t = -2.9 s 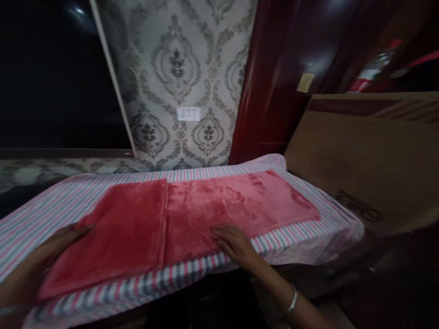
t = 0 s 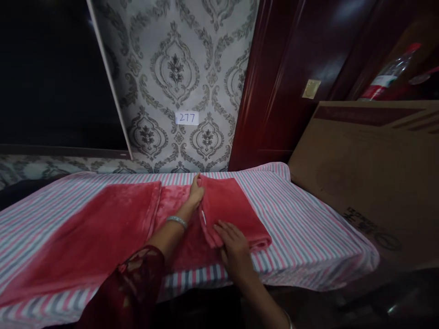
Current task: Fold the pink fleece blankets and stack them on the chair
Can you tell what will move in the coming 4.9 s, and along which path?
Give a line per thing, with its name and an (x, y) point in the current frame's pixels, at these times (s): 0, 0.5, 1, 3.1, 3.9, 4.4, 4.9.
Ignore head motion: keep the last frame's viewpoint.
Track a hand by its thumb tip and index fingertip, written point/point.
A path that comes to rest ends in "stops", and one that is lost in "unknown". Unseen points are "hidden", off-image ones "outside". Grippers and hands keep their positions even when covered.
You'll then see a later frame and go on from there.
right hand: (225, 247)/(212, 227) (205, 252)/(195, 235) (206, 248)/(200, 232) (262, 249)/(255, 230) (217, 190)/(219, 181) (217, 194)/(220, 186) (215, 213)/(216, 201)

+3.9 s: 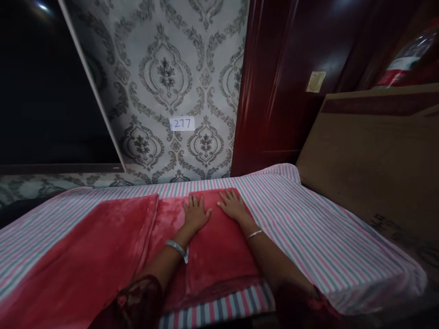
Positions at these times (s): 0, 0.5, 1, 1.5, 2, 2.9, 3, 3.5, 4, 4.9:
left hand: (210, 208)/(201, 197) (211, 209)/(201, 198) (221, 257)/(214, 230) (168, 263)/(172, 240) (148, 252)/(145, 239) (157, 245)/(160, 232) (157, 238)/(160, 225) (164, 234)/(161, 219) (173, 225)/(173, 212) (167, 199)/(166, 198)
right hand: (218, 200)/(221, 190) (219, 204)/(222, 195) (218, 228)/(218, 213) (219, 233)/(219, 216) (183, 236)/(194, 218) (186, 235)/(188, 221) (184, 234)/(188, 220) (179, 246)/(186, 225) (178, 265)/(182, 247) unknown

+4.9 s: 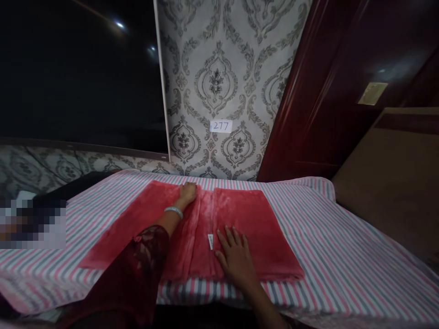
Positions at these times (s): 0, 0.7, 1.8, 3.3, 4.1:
pink fleece blanket: (199, 230) (200, 233) (202, 227) (165, 227) (157, 230)
left hand: (200, 188)/(198, 188) (197, 187)/(198, 183) (201, 229)/(200, 213) (132, 204)/(144, 207) unknown

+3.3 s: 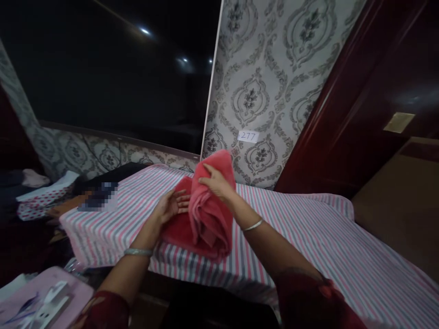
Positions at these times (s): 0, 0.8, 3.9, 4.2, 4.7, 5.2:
pink fleece blanket: (204, 212) (193, 215) (182, 242) (180, 241) (183, 237) (249, 146)
right hand: (199, 182)/(202, 165) (222, 210)/(221, 206) (172, 197)/(170, 187) (166, 202)/(163, 196) (175, 191)/(176, 190) (277, 142)/(279, 142)

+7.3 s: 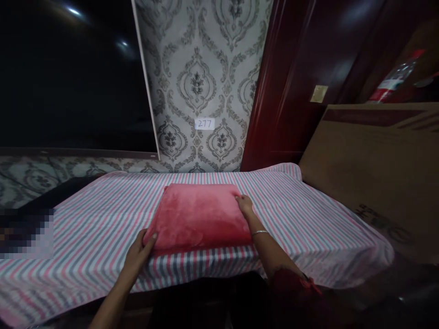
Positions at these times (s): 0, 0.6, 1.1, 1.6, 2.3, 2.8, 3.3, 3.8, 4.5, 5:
left hand: (156, 232)/(152, 230) (166, 191)/(165, 198) unknown

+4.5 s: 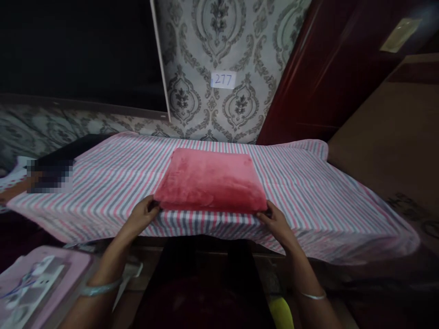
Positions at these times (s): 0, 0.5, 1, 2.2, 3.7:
left hand: (163, 206)/(162, 203) (163, 209)/(162, 204) (155, 203)/(151, 205) (165, 197)/(161, 197) (198, 178)/(191, 164)

